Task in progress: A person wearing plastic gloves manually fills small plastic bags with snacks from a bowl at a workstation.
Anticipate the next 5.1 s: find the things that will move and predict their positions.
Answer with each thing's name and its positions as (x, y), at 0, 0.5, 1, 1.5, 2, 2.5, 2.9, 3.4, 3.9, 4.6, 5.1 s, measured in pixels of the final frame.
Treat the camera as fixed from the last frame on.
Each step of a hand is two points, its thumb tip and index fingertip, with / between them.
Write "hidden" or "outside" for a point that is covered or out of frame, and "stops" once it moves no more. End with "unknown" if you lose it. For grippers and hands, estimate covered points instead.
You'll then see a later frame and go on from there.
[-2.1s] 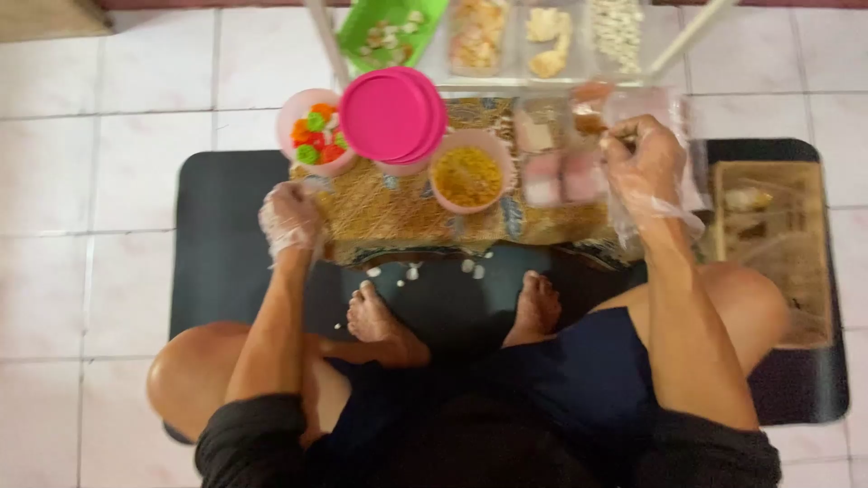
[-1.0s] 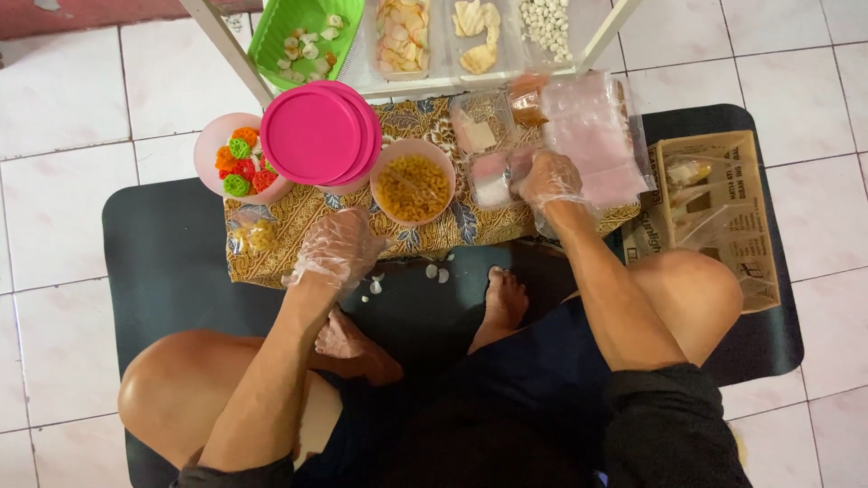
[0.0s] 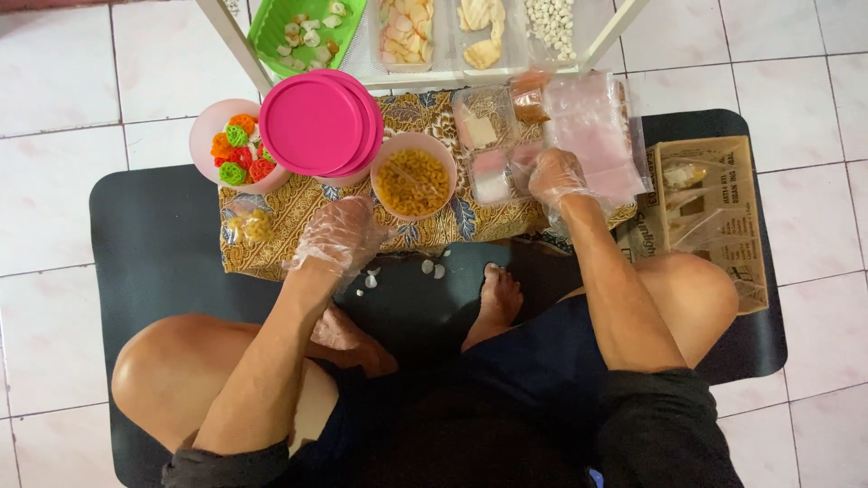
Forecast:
small clear plastic bag: (523, 165) (525, 166) (523, 168) (519, 160) (510, 158) (547, 140) (510, 137) (388, 139) (361, 111) (366, 99) (373, 109)
left hand: (391, 229)/(370, 219) (389, 232)/(369, 220) (448, 214)/(436, 206) (506, 181)/(501, 172) (504, 188)/(507, 171) (512, 200)/(509, 174) (494, 139)/(484, 122) (391, 153)/(385, 132) (387, 144)/(370, 120) (404, 132)/(389, 105) (405, 136)/(397, 107)
right hand: (524, 175)/(516, 176) (529, 177)/(527, 176) (523, 182)/(537, 183) (519, 181)/(521, 176) (527, 167)/(519, 170) (566, 132)/(556, 140) (534, 123)/(533, 138) (388, 155)/(401, 144) (378, 130)/(392, 116) (395, 118)/(402, 108) (389, 121)/(394, 110)

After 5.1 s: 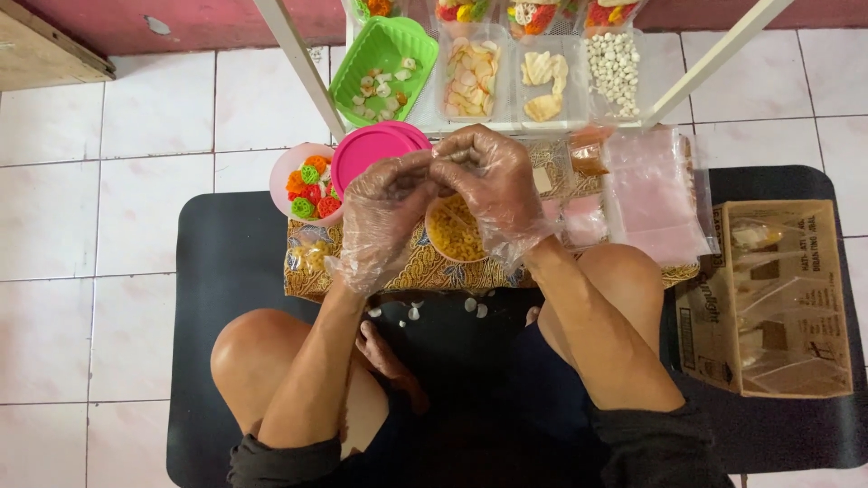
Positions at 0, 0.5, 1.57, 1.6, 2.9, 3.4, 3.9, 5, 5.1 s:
small clear plastic bag: (423, 155) (425, 159) (419, 161) (419, 160) (426, 162) (428, 167) (424, 164) (426, 182) (422, 172)
left hand: (449, 179)/(444, 153) (427, 174)/(417, 154) (446, 188)/(431, 170) (447, 186)/(431, 170) (429, 183)/(419, 159) (428, 176)/(409, 159) (427, 179)/(413, 159) (416, 171)/(414, 156) (426, 168)/(416, 147)
right hand: (436, 165)/(441, 156) (437, 162)/(440, 152) (439, 170)/(444, 163) (440, 170)/(445, 163) (435, 169)/(441, 162) (438, 171)/(443, 163) (426, 174)/(442, 160) (417, 178)/(431, 171) (413, 181)/(432, 196)

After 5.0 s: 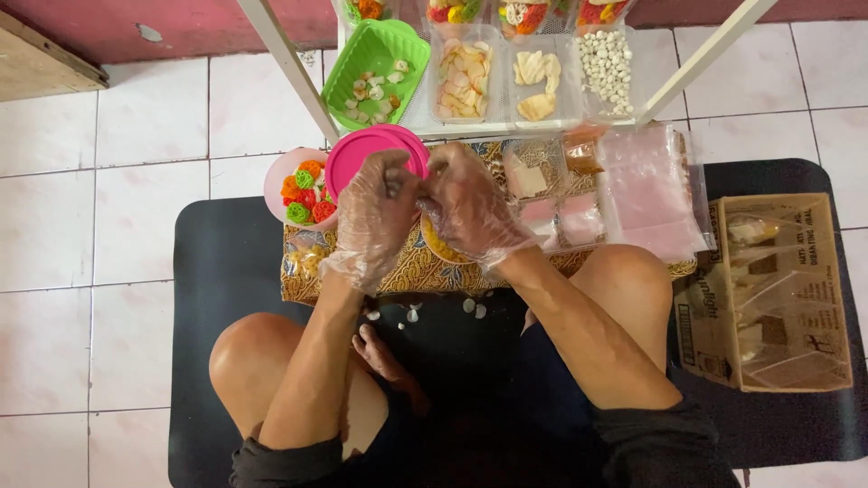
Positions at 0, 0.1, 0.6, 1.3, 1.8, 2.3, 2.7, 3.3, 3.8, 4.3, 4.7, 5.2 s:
small clear plastic bag: (418, 183) (413, 173) (409, 182) (408, 186) (412, 190) (408, 194) (413, 193) (400, 191) (407, 194) (418, 195) stops
left hand: (407, 172)/(405, 157) (416, 169)/(406, 148) (400, 169)/(398, 158) (409, 167)/(406, 159) (414, 185)/(415, 165) (403, 177)/(413, 174) (401, 181)/(413, 177) (443, 221)/(419, 158) (443, 208)/(423, 179) (440, 212)/(423, 182) (425, 198)/(418, 198) (429, 204)/(417, 199)
right hand: (408, 179)/(422, 172) (405, 182)/(424, 197) (395, 200)/(413, 198) (403, 189)/(413, 194) (418, 182)/(422, 191) (409, 199)/(401, 179) (410, 213)/(402, 185) (410, 192)/(411, 201) (420, 190)/(420, 198) (427, 198)/(427, 206) (414, 202)/(425, 173) (358, 283)/(375, 276)

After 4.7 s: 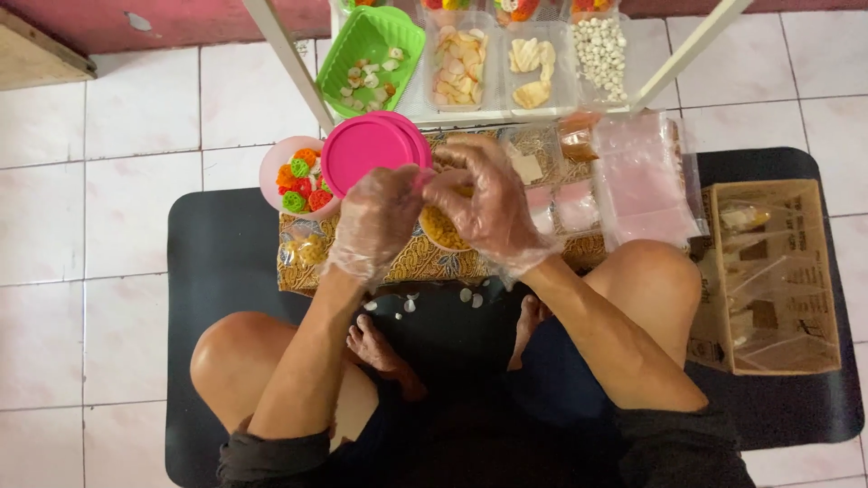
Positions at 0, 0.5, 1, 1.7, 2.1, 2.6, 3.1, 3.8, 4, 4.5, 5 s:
small clear plastic bag: (422, 182) (420, 183) (390, 166) (369, 134) (366, 133) (336, 135) (335, 132) (392, 173) (411, 194) (415, 204) (399, 193)
left hand: (433, 181)/(425, 181) (434, 188)/(422, 183) (410, 170)/(393, 156) (373, 131)/(373, 143) (371, 136)/(371, 146) (328, 128)/(344, 138) (326, 131)/(339, 141) (378, 173)/(389, 174) (408, 204)/(420, 188) (419, 211)/(432, 203) (394, 189)/(403, 181)
right hand: (424, 183)/(435, 154) (365, 266)/(381, 259) (348, 315)/(356, 307) (357, 259)/(370, 252) (356, 251)/(358, 247) (335, 279)/(365, 252) (349, 288)/(358, 278) (429, 191)/(430, 163) (414, 205)/(415, 192) (416, 216)/(423, 206) (471, 198)/(434, 192)

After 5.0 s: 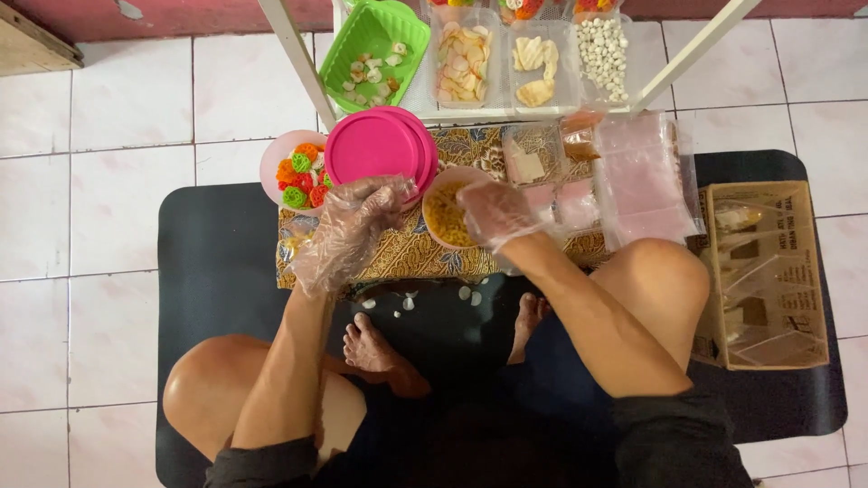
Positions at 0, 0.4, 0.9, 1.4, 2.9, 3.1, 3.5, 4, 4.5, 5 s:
small clear plastic bag: (397, 194) (395, 193) (396, 196) (396, 197) (410, 203) (412, 203) (423, 204) (431, 200) (426, 202) (405, 195)
small spoon: hidden hidden hidden hidden (461, 209) (462, 202) (461, 178) (450, 185) hidden hidden
left hand: (392, 189)/(401, 181) (396, 189)/(403, 181) (394, 191)/(401, 193) (397, 193)/(399, 195) (405, 195)/(411, 194) (412, 198)/(419, 194) (419, 188)/(431, 193) (424, 184)/(445, 193) (418, 195)/(433, 195) (395, 181)/(406, 183)
right hand: (468, 199)/(431, 193) (440, 184)/(430, 201) (466, 180)/(458, 180) (462, 177)/(462, 181) (471, 180)/(467, 179) (478, 171)/(474, 170) (489, 146)/(485, 144) (460, 155)/(461, 151) (443, 173)/(439, 176) (465, 169)/(462, 179)

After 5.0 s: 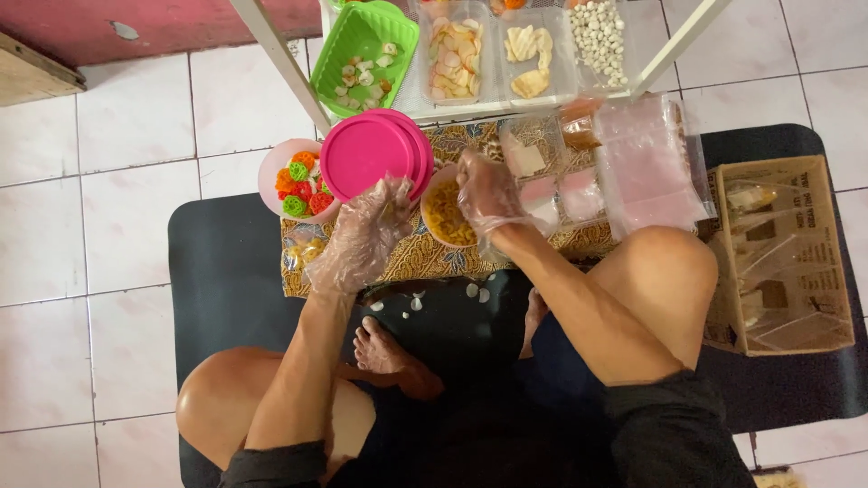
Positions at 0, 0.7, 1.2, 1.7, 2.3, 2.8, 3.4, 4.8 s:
small spoon: hidden hidden (450, 206) (451, 199) (461, 185) (460, 184) (460, 187) (449, 207)
right hand: (461, 164)/(458, 175) (465, 173)/(464, 167) (459, 186)/(461, 179) (471, 165)/(471, 162) (484, 156)/(485, 151) (483, 152)/(483, 146) (481, 155)/(481, 152) (459, 184)/(444, 177)

